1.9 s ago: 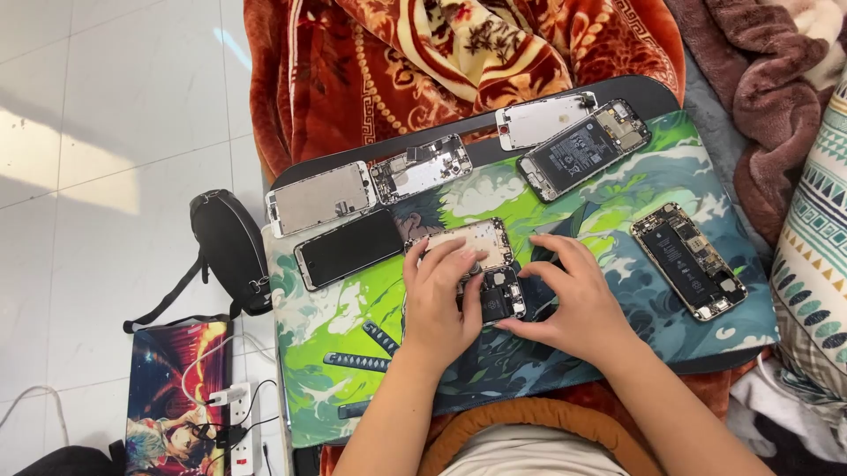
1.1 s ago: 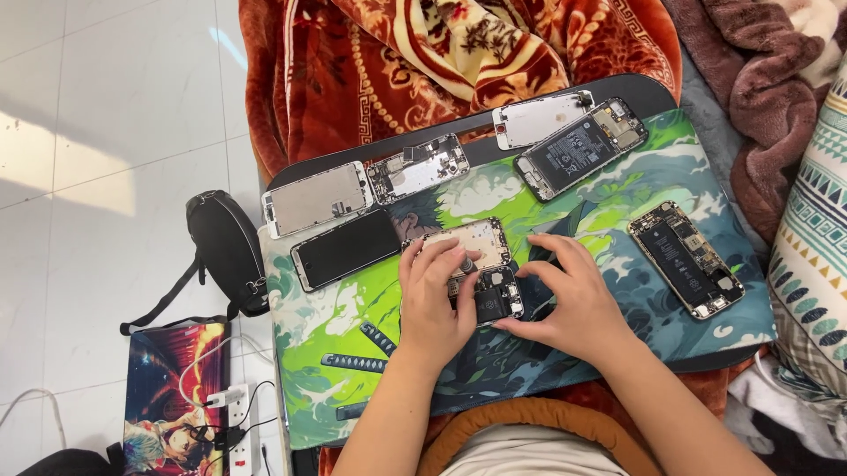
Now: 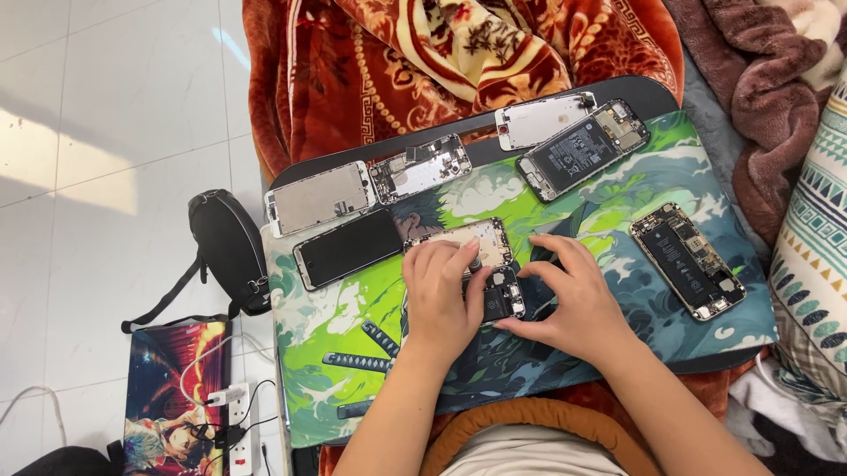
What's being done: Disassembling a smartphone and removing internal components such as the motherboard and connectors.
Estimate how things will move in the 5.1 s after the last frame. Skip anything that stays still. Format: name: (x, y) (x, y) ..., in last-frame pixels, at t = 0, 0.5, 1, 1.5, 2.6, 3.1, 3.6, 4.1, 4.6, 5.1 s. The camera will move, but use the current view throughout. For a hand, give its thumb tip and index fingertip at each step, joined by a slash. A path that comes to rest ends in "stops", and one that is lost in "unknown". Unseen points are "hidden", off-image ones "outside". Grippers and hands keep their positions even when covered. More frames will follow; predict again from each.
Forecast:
small silver precision screwdriver: (472, 266) (473, 265) (445, 240) (458, 241) (479, 255) (481, 257) (467, 259) (458, 263) (477, 275) (488, 276)
left hand: (489, 264)/(477, 239) (478, 271)/(478, 243) (456, 252)/(428, 220) (470, 253)/(445, 222) (498, 272)/(460, 229) (499, 274)/(464, 232) (482, 275)/(443, 233) (474, 276)/(444, 241) (497, 284)/(479, 249) (500, 287)/(488, 252)
right hand: (503, 321)/(518, 275) (503, 322)/(518, 276) (502, 323)/(517, 276) (504, 323)/(519, 276) (521, 284)/(518, 282) (521, 286)/(518, 284) (514, 303)/(516, 276) (504, 325)/(516, 283) stops

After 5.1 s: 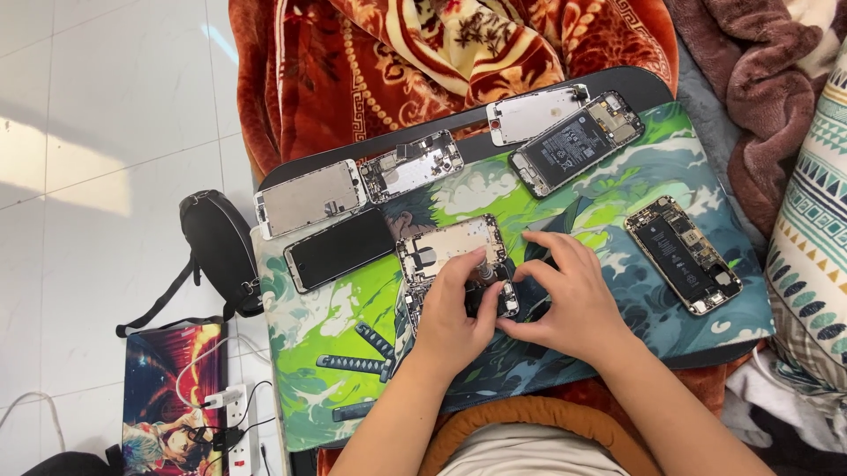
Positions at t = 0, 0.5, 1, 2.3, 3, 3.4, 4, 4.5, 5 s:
small silver precision screwdriver: (484, 274) (495, 280) (496, 280) (498, 275) (493, 273) (409, 237) (433, 236) (437, 236) (460, 247)
left hand: (497, 284)/(484, 249) (503, 284)/(502, 261) (521, 286)/(503, 255) (518, 282)/(507, 251) (498, 283)/(494, 250) (429, 250)/(378, 218) (448, 246)/(411, 214) (452, 245)/(414, 212) (482, 263)/(433, 219)
right hand: (504, 319)/(515, 280) (504, 319)/(514, 278) (506, 313)/(516, 279) (508, 315)/(517, 278) (505, 318)/(516, 280) (511, 304)/(519, 279) (510, 304)/(519, 279) (510, 300)/(518, 276) (509, 280)/(505, 274)

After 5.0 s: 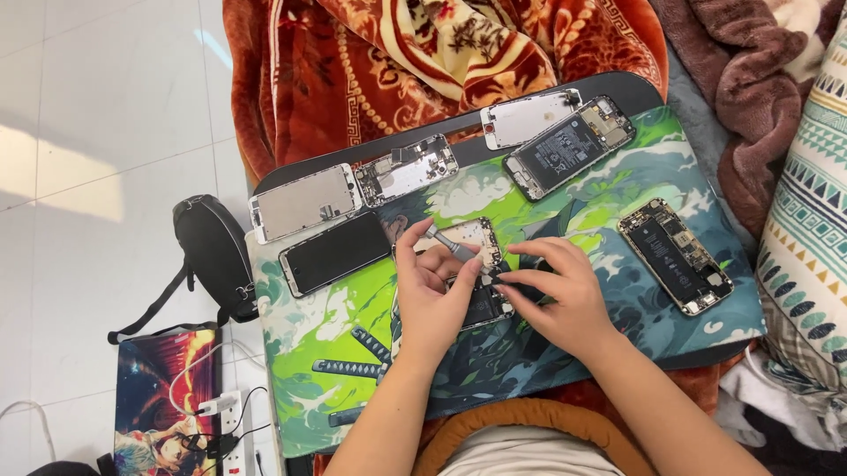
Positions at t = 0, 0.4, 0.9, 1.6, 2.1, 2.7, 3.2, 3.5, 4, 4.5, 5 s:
small silver precision screwdriver: (455, 249) (458, 246) (458, 247) (457, 246) (457, 245) (471, 269) (486, 280) (489, 280) (491, 283) (471, 271) (471, 271)
left hand: (477, 265)/(429, 221) (478, 264)/(433, 222) (479, 264)/(433, 221) (477, 264)/(431, 221) (478, 264)/(432, 222) (490, 286)/(453, 238) (497, 299)/(479, 253) (498, 299)/(482, 256) (499, 301)/(484, 260) (492, 291)/(460, 247) (493, 292)/(461, 246)
right hand: (504, 282)/(501, 276) (506, 283)/(505, 282) (508, 282)/(503, 280) (507, 282)/(504, 281) (507, 282)/(505, 282) (502, 322)/(520, 290) (502, 322)/(520, 294) (503, 324)/(521, 295) (504, 324)/(518, 295) (508, 312)/(506, 310) (507, 308)/(506, 308)

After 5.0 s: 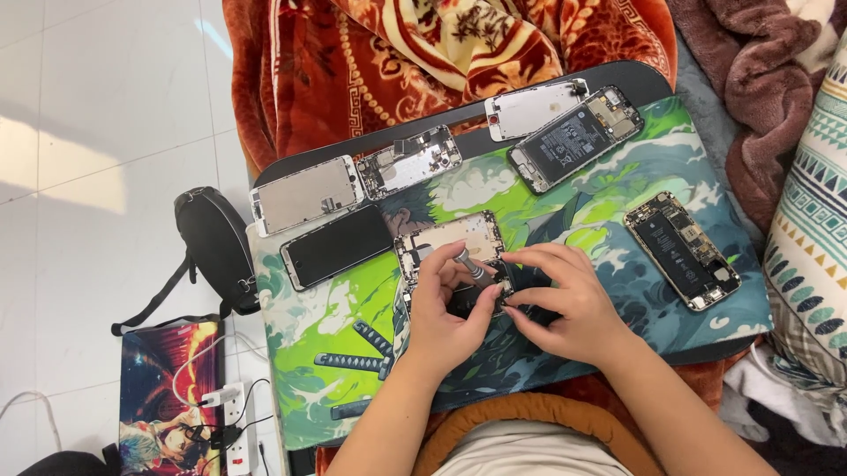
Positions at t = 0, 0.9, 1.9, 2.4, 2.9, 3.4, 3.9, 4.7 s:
small silver precision screwdriver: (472, 267) (470, 266) (490, 280) (495, 283) (506, 296) (504, 301) hidden hidden
left hand: (494, 288)/(461, 242) (494, 287)/(458, 243) (500, 300)/(484, 257) (503, 300)/(492, 261) (511, 306)/(513, 274) (517, 309)/(506, 288) (511, 312)/(515, 292) (521, 304)/(513, 282)
right hand: (509, 305)/(508, 305) (508, 303)/(506, 301) (529, 293)/(528, 288) (507, 323)/(517, 273) (505, 318)/(516, 278) stops

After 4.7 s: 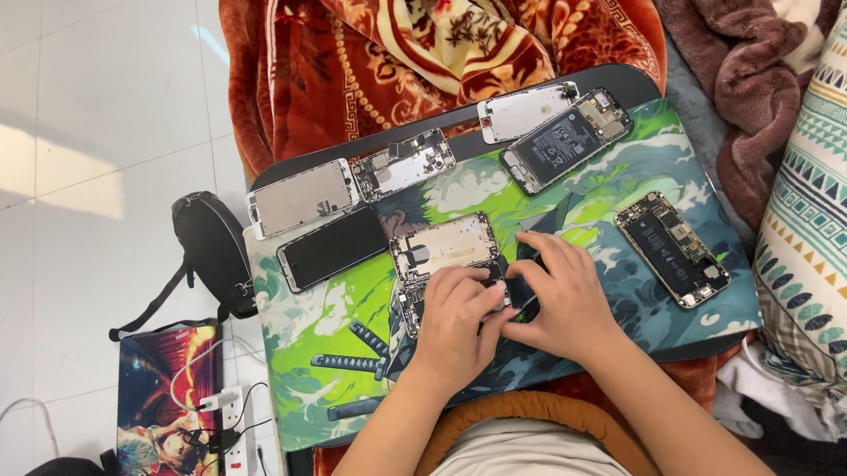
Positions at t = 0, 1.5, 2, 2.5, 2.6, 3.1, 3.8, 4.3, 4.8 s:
left hand: (513, 304)/(504, 282) (515, 311)/(509, 302) (506, 317)/(506, 301) (495, 313)/(501, 296) (514, 314)/(504, 295) (506, 310)/(496, 296) (422, 251)/(378, 215) (424, 242)/(390, 206) (423, 240)/(363, 205)
right hand: (503, 315)/(511, 278) (508, 314)/(511, 281) (504, 321)/(512, 283) (503, 317)/(509, 277) (508, 314)/(509, 284) (506, 318)/(507, 283) (491, 314)/(507, 276) (486, 312)/(502, 274) (458, 249)/(454, 249)

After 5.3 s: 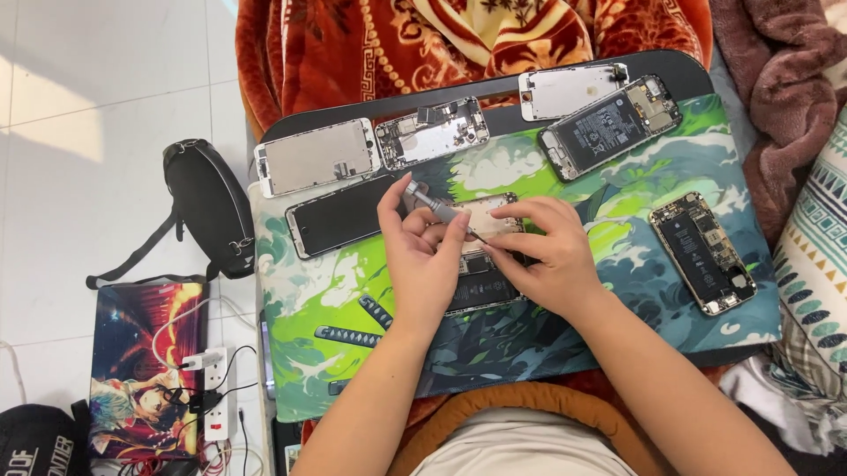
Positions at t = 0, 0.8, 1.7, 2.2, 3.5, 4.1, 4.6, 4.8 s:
small silver precision screwdriver: (441, 210) (443, 209) (459, 216) (460, 216) (524, 249) (527, 247) (538, 258) (535, 250)
left hand: (465, 219)/(406, 178) (469, 223)/(407, 182) (482, 232)/(425, 186) (483, 233)/(428, 187) (531, 261)/(528, 222) (531, 259)/(527, 219) (535, 265)/(556, 230) (540, 257)/(549, 221)
right hand: (491, 239)/(487, 246) (494, 240)/(491, 245) (503, 249)/(502, 252) (505, 249)/(503, 252) (524, 306)/(538, 256) stops

